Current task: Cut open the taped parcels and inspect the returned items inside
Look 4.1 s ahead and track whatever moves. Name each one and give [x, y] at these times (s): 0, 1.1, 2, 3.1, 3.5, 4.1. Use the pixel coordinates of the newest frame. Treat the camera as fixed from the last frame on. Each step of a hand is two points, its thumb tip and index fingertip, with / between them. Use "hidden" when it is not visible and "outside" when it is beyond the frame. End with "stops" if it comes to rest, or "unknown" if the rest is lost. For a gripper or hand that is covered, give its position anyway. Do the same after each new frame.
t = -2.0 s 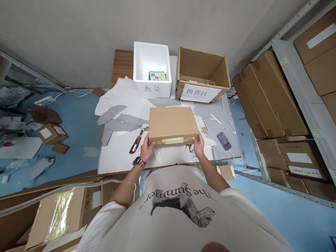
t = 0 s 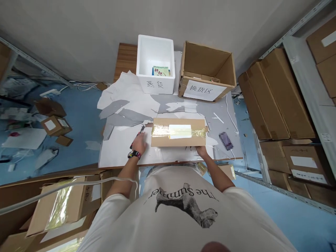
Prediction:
red and black utility knife: [141, 133] [173, 131] [175, 127] [177, 128] [181, 130] [210, 131]
left hand: [146, 141]/[143, 135] [158, 142]/[154, 125] [163, 138]/[160, 120] [163, 138]/[157, 119] stops
right hand: [195, 145]/[196, 144] [172, 136]/[173, 131] [180, 130]/[177, 129] [181, 129]/[179, 131] [185, 131]/[182, 130] [215, 132]/[210, 130]

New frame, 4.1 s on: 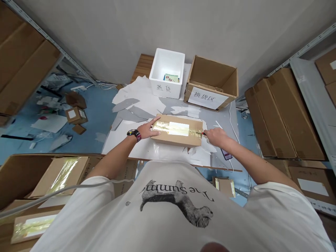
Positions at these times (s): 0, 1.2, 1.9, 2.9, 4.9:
red and black utility knife: [205, 133] [214, 135] [212, 135] [221, 126] [248, 135]
left hand: [160, 133]/[158, 117] [179, 131]/[182, 118] [186, 127]/[188, 118] [186, 127]/[187, 120] [184, 135]/[190, 132]
right hand: [211, 136]/[207, 134] [213, 139]/[213, 136] [210, 137]/[210, 130] [220, 126]/[219, 124] [236, 130]/[233, 129]

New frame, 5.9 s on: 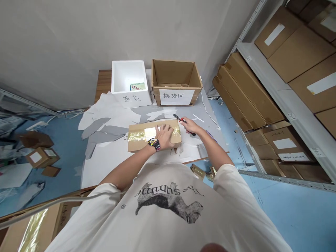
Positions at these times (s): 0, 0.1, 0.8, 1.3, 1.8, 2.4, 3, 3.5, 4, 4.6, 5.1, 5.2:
red and black utility knife: [184, 124] [188, 125] [194, 135] [201, 135] [135, 132] [113, 148] [117, 147] [125, 143] [122, 145] [112, 146] [120, 148] [124, 147]
left hand: [173, 145]/[174, 132] [173, 145]/[175, 132] [173, 146]/[175, 131] [175, 143]/[176, 124] [137, 137]/[138, 129] [109, 151]/[120, 145] [114, 149]/[125, 144] [119, 146]/[129, 144] [119, 148]/[127, 148] [103, 150]/[115, 145] [118, 152]/[124, 144] [122, 150]/[127, 142]
right hand: [179, 123]/[180, 121] [183, 125]/[183, 125] [184, 135]/[190, 136] [191, 129]/[194, 132] [140, 142]/[139, 136] [145, 153]/[142, 137] [149, 155]/[147, 143] [148, 154]/[146, 142] [143, 149]/[145, 140] [147, 141]/[146, 128] [146, 136]/[145, 127] [147, 136]/[146, 127]

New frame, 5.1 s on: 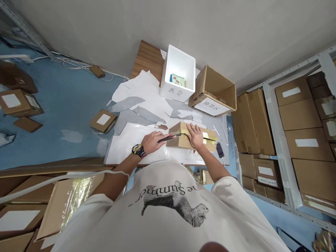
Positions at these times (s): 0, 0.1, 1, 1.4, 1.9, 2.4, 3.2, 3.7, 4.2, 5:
taped cardboard parcel: [192, 137] [192, 138] [195, 137] [198, 139] [196, 142] [196, 142] [194, 139] [196, 128] [198, 126] [199, 126]
red and black utility knife: [167, 139] [169, 138] [153, 138] [155, 142] [159, 148] stops
green product box: hidden hidden hidden hidden [200, 144] [200, 144] [200, 144] [200, 144] [193, 132] [198, 129]
left hand: [166, 141]/[169, 135] [168, 140]/[172, 134] [151, 142]/[150, 136] [178, 137]/[182, 138] [187, 146]/[183, 143] [177, 143]/[176, 130] [179, 150]/[179, 143] [181, 134]/[178, 136] [182, 136]/[180, 136] [184, 139]/[184, 130]
right hand: [187, 134]/[186, 125] [187, 134]/[186, 126] [198, 135]/[196, 131] [196, 144]/[198, 135] [197, 156]/[191, 150] [204, 147]/[206, 138] [206, 130]/[202, 127] [208, 120]/[204, 120] [191, 135]/[187, 132] [195, 131]/[191, 124]

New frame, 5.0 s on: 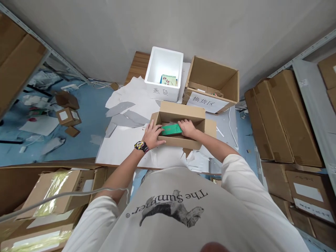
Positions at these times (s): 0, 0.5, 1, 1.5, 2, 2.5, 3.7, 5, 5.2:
green product box: [172, 130] [185, 126] [170, 162] [161, 167] [165, 158] [164, 163] hidden [147, 221] [147, 221]
pale green bottle: hidden hidden [178, 149] [166, 159] [166, 156] [165, 159] [162, 167] [149, 191] [152, 194]
left hand: [165, 141]/[166, 132] [185, 127]/[182, 116] [178, 159]/[172, 142] [169, 164]/[167, 153] [171, 160]/[170, 151] [170, 159]/[170, 153] [145, 176]/[164, 164] [133, 207]/[146, 174] [134, 211]/[150, 179]
right hand: [183, 132]/[179, 125] [186, 126]/[183, 114] [171, 163]/[180, 143] [171, 166]/[167, 155] [167, 159]/[168, 154] [169, 158]/[167, 155] [151, 168]/[162, 130] [145, 211]/[157, 165] [149, 215]/[156, 169]

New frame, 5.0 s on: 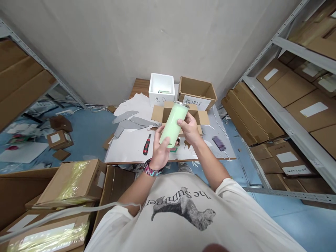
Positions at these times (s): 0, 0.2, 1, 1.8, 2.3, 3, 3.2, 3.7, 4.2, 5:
green product box: [176, 143] [176, 143] hidden [172, 143] [174, 145] [173, 145] [174, 145] [173, 144] [176, 144] [188, 137]
pale green bottle: [174, 125] [176, 126] [175, 140] [183, 135] [181, 138] [177, 141] [176, 142] [175, 142] [179, 140] [188, 136]
left hand: [166, 133]/[168, 125] [167, 135]/[171, 128] [171, 148]/[170, 140] [176, 149]/[174, 142] [177, 149]/[175, 142] [175, 148]/[172, 141] [175, 148]/[173, 141] [175, 148]/[172, 140] [175, 150]/[175, 143] [188, 141]/[189, 132]
right hand: [178, 117]/[176, 110] [181, 118]/[176, 112] [186, 129]/[181, 121] [189, 132]/[191, 126] [185, 137]/[186, 129] [176, 143]/[174, 135] [176, 145]/[175, 138] [176, 144]/[173, 141] [183, 144]/[180, 141] [192, 142]/[189, 129]

